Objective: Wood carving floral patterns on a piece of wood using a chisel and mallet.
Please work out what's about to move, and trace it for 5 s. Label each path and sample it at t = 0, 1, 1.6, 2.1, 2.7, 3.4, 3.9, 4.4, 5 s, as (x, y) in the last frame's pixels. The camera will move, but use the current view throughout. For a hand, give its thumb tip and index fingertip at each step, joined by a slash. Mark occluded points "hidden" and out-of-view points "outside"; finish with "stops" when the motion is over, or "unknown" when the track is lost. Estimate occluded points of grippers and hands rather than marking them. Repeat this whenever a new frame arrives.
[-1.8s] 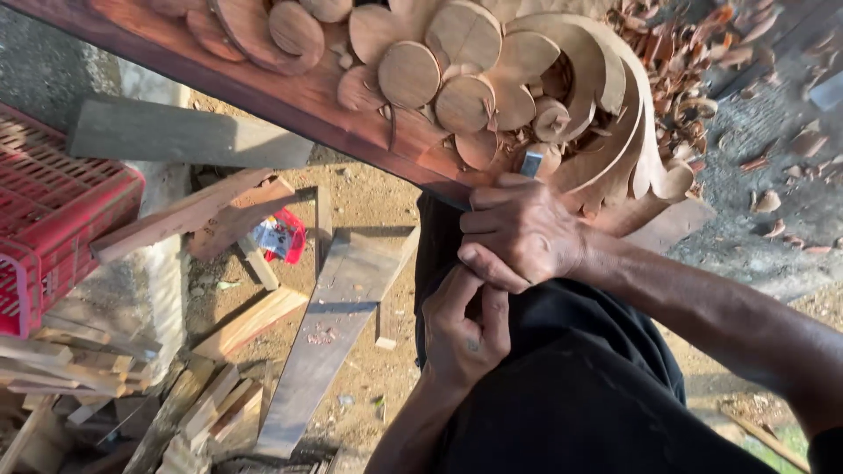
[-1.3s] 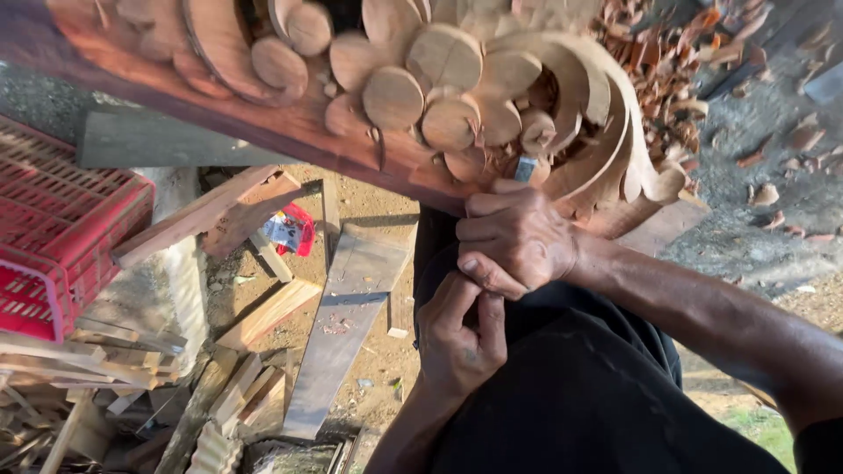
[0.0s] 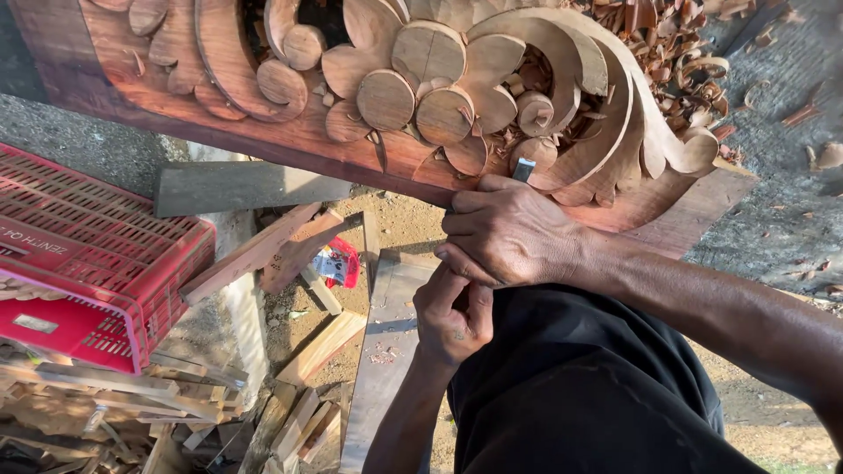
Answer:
wooden-handled steel chisel: (522, 171) (531, 146) (531, 141) (526, 137) (607, 188) (540, 143) (543, 153) (634, 183) (525, 159)
left hand: (485, 275)/(482, 258) (497, 263)/(503, 255) (512, 263)/(513, 253) (511, 258)/(511, 247) (560, 311)/(561, 300) (529, 265)/(526, 256) (548, 273)/(543, 253) (576, 313)/(574, 316) (517, 276)/(518, 261)
right hand: (442, 258)/(473, 253) (460, 227)/(493, 226) (467, 228)/(501, 227) (469, 231)/(501, 224) (530, 275)/(553, 272) (486, 241)/(518, 232) (490, 237)/(525, 230) (548, 280)/(579, 277) (471, 250)/(505, 244)

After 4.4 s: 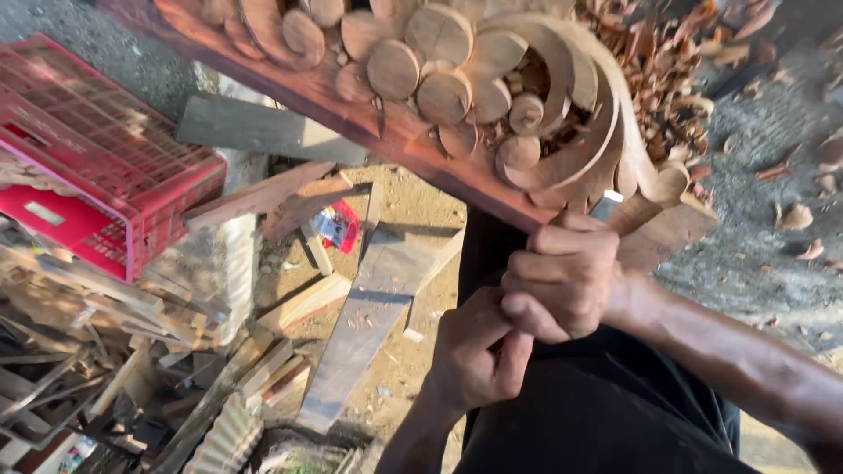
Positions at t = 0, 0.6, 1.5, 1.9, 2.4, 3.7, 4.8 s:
wooden-handled steel chisel: (605, 207) (510, 163) (496, 189) (485, 177) (489, 165) (502, 168) (524, 172)
left hand: (525, 318)/(524, 321) (480, 273)/(485, 259) (453, 284)/(461, 278) (453, 275)/(459, 264) (449, 263)/(457, 264) (441, 262)/(449, 258) (450, 255)/(450, 243)
right hand: (505, 282)/(536, 285) (441, 240)/(477, 240) (422, 275)/(460, 262) (416, 256)/(452, 251) (423, 246)/(457, 245) (430, 239)/(453, 235) (415, 222)/(449, 230)

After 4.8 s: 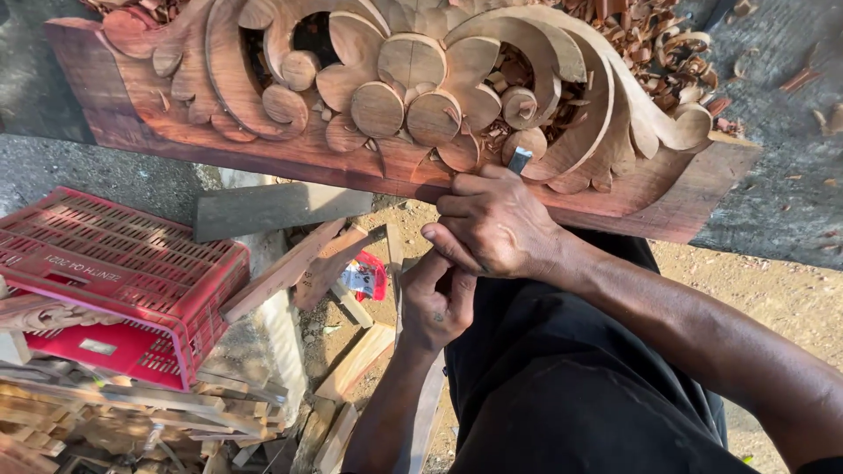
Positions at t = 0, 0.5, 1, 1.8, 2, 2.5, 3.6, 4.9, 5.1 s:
wooden-handled steel chisel: (518, 162) (530, 155) (530, 137) (526, 154) (527, 161) (526, 143) (536, 161) (548, 155) (550, 154)
left hand: (471, 260)/(468, 249) (483, 258)/(480, 248) (489, 252)/(488, 244) (478, 259)/(475, 250) (479, 261)/(477, 249) (484, 260)/(491, 250) (468, 249)/(460, 247) (475, 244)/(475, 235) (477, 242)/(478, 231)
right hand: (426, 236)/(463, 236) (439, 231)/(473, 235) (448, 216)/(493, 223) (433, 233)/(466, 231) (436, 238)/(474, 240) (447, 226)/(488, 232) (437, 229)/(463, 224) (453, 214)/(479, 210) (457, 217)/(480, 212)

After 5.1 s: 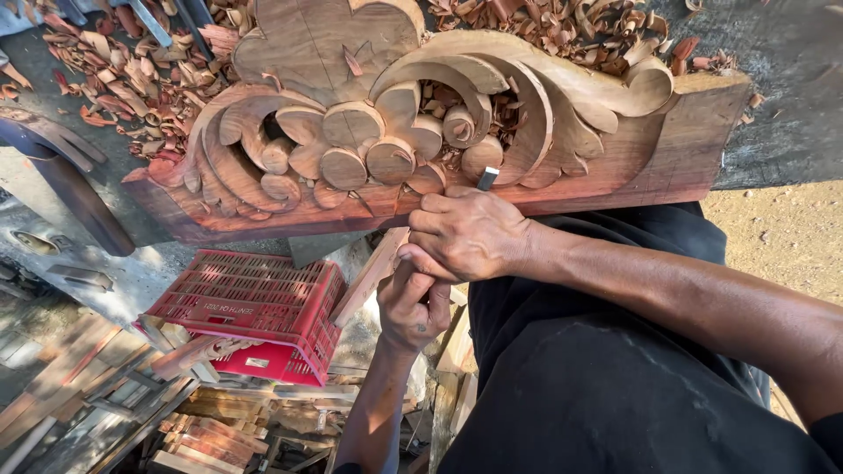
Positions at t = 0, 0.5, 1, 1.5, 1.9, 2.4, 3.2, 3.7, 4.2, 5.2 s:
wooden-handled steel chisel: (486, 179) (482, 182) (486, 153) (493, 160) (497, 166) (494, 170) (480, 161) (480, 166) (462, 163) (461, 273)
left hand: (445, 269)/(440, 261) (454, 276)/(449, 271) (468, 263)/(462, 259) (480, 268)/(477, 260) (492, 275)/(489, 263) (499, 276)/(495, 264) (505, 271)/(502, 264) (508, 274)/(507, 268) (503, 267)/(500, 261) (514, 293)/(480, 227)
right hand: (406, 260)/(432, 247) (413, 259)/(442, 251) (420, 250)/(456, 243) (431, 257)/(473, 252) (449, 261)/(489, 251) (455, 257)/(496, 245) (450, 260)/(486, 244) (446, 251)/(484, 238) (446, 252)/(486, 233) (604, 254)/(558, 213)

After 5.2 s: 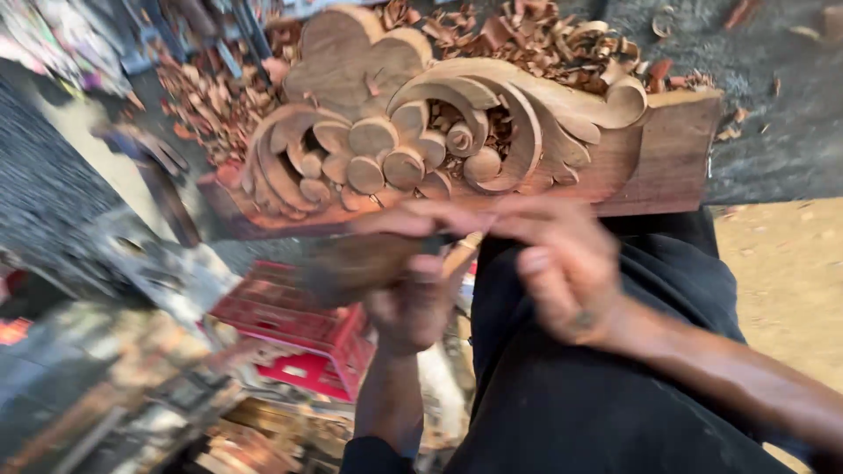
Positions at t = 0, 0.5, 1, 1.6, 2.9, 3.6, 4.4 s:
wooden-handled steel chisel: (395, 257) (497, 140) (512, 124) (480, 146) (522, 169) (502, 154) (518, 157)
left hand: (425, 268)/(419, 226) (496, 179)/(502, 123) (522, 151)/(516, 116) (486, 166)/(485, 135) (544, 207)/(538, 152) (500, 191)/(518, 141) (527, 195)/(533, 136)
right hand: (533, 249)/(505, 219) (695, 141)/(698, 118) (686, 139)/(695, 122) (686, 135)/(693, 120) (703, 100)/(704, 89) (727, 105)/(725, 96) (732, 94)/(735, 87)

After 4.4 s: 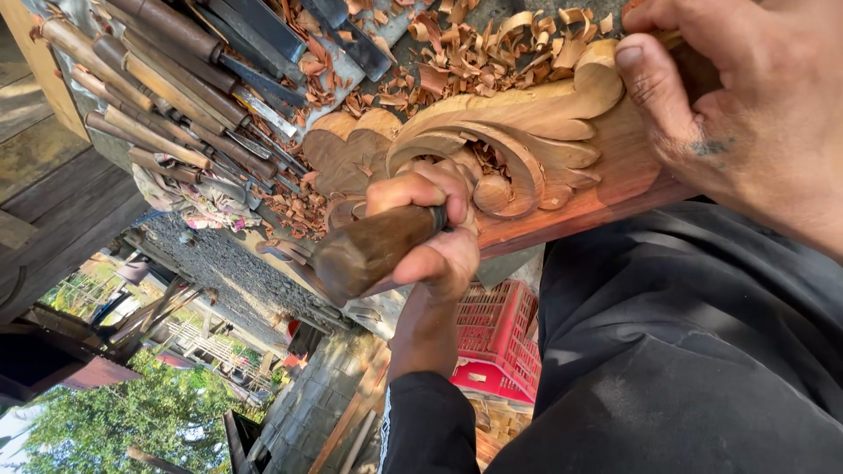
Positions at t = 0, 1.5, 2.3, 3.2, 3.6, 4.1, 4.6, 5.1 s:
wooden-handled steel chisel: (402, 237) (379, 305) (470, 227) (471, 203) (466, 201) (456, 210) (470, 219) (458, 219)
left hand: (404, 284)/(429, 194) (342, 393)/(429, 304) (491, 356)/(505, 337) (521, 308)/(528, 297) (519, 302)/(524, 289) (527, 304)/(534, 296) (531, 307)/(543, 304) (505, 302)/(522, 304)
right hand: (642, 49)/(642, 37) (673, 51)/(661, 29) (491, 346)/(505, 306) (489, 305)/(509, 281) (479, 298)/(501, 275) (481, 306)/(504, 283) (492, 316)/(506, 287) (477, 309)/(496, 283)

